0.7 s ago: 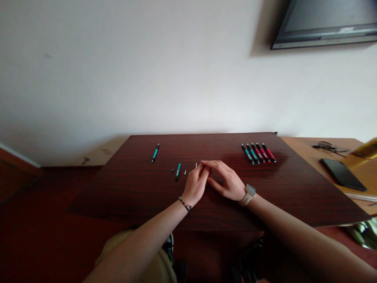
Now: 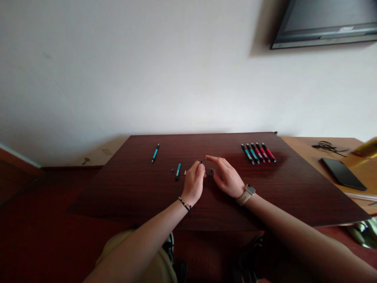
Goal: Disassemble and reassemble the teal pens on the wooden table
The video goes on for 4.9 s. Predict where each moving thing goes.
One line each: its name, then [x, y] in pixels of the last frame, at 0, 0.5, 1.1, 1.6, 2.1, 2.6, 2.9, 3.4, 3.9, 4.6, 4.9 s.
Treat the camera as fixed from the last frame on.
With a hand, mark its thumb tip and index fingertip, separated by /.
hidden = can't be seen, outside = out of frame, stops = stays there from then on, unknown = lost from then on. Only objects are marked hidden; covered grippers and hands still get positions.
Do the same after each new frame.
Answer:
black pen grip section: [201, 164] [203, 164] [205, 165] [206, 167] [206, 168] stops
left hand: [202, 165]/[204, 175] [207, 165]/[205, 182] [209, 167]/[208, 170] [209, 169]/[210, 168] [210, 169]/[211, 169] [210, 169]/[212, 169] [211, 170]/[213, 171] stops
right hand: [216, 172]/[206, 158] [213, 171]/[208, 173] [215, 167]/[214, 164] [214, 168]/[213, 164] [214, 169]/[213, 165] [213, 168]/[213, 163] [213, 167]/[212, 162] [214, 167]/[212, 166] [214, 165]/[211, 164] stops

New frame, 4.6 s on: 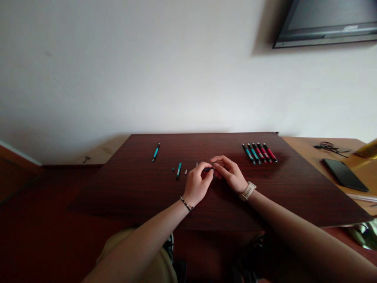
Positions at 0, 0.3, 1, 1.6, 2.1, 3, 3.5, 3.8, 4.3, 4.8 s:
left hand: [212, 171]/[215, 169] [213, 171]/[215, 169] [213, 171]/[215, 170] [213, 171]/[215, 171] [212, 170]/[214, 169] [203, 174]/[201, 173] [203, 173]/[201, 173] [201, 172]/[201, 173] [201, 172]/[201, 173] [204, 168]/[204, 169]

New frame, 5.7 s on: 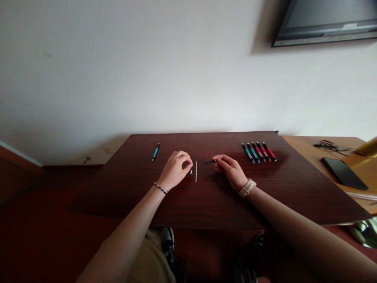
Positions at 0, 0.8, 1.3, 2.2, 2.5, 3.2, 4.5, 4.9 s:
black pen grip section: [209, 162] [206, 165] [203, 166] [206, 163] [203, 167] [209, 160] [214, 168] [214, 169]
left hand: [191, 163]/[191, 166] [190, 172]/[192, 176] [194, 168]/[196, 169] [197, 164]/[198, 166] [200, 165]/[200, 165] [202, 168]/[205, 152] [194, 175]/[195, 178] [194, 175]/[195, 177]
right hand: [217, 159]/[213, 160] [214, 162]/[209, 163] [212, 164]/[207, 163] [210, 166]/[207, 164] [205, 173]/[204, 170] [210, 167]/[207, 164] [221, 167]/[215, 165] [219, 168]/[212, 166]

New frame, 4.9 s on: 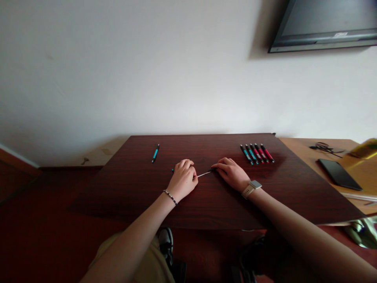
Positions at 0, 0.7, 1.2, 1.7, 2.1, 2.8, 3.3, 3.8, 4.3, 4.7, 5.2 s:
silver pen tip cone: hidden hidden hidden hidden [218, 167] [210, 164] [208, 163] stops
white ink refill: [204, 174] [202, 174] [206, 173] [205, 175] [204, 176] [209, 179] stops
left hand: [194, 176]/[195, 178] [193, 176]/[195, 179] [201, 174]/[201, 176] [208, 174]/[207, 174] [200, 184]/[198, 182] [205, 195]/[211, 189] [205, 194]/[212, 187] [214, 189]/[217, 185] [201, 180]/[205, 176] [191, 172]/[195, 171] [193, 173]/[198, 175]
right hand: [218, 169]/[211, 167] [221, 169]/[214, 167] [219, 170]/[211, 168] [219, 170]/[211, 167] [219, 169]/[218, 165] [213, 175]/[205, 172] [213, 176]/[205, 175] stops

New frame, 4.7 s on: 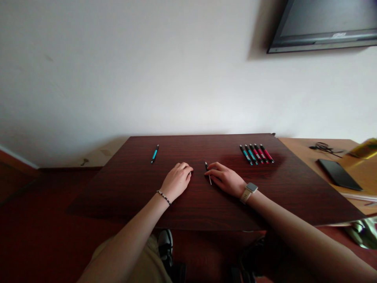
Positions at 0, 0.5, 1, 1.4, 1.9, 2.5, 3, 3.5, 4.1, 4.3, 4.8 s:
left hand: [190, 173]/[194, 172] [192, 174]/[197, 176] [197, 177]/[199, 178] [199, 178]/[201, 179] [199, 178]/[201, 179] [197, 176]/[199, 179] stops

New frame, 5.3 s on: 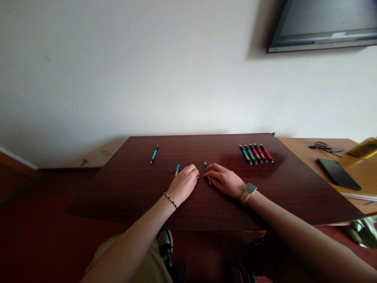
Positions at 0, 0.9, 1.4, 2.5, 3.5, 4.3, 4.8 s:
left hand: [196, 176]/[199, 179] [196, 177]/[199, 178] [195, 176]/[198, 177] [193, 178]/[198, 178] [201, 180]/[207, 176] [202, 181]/[210, 176] [204, 179]/[211, 172]

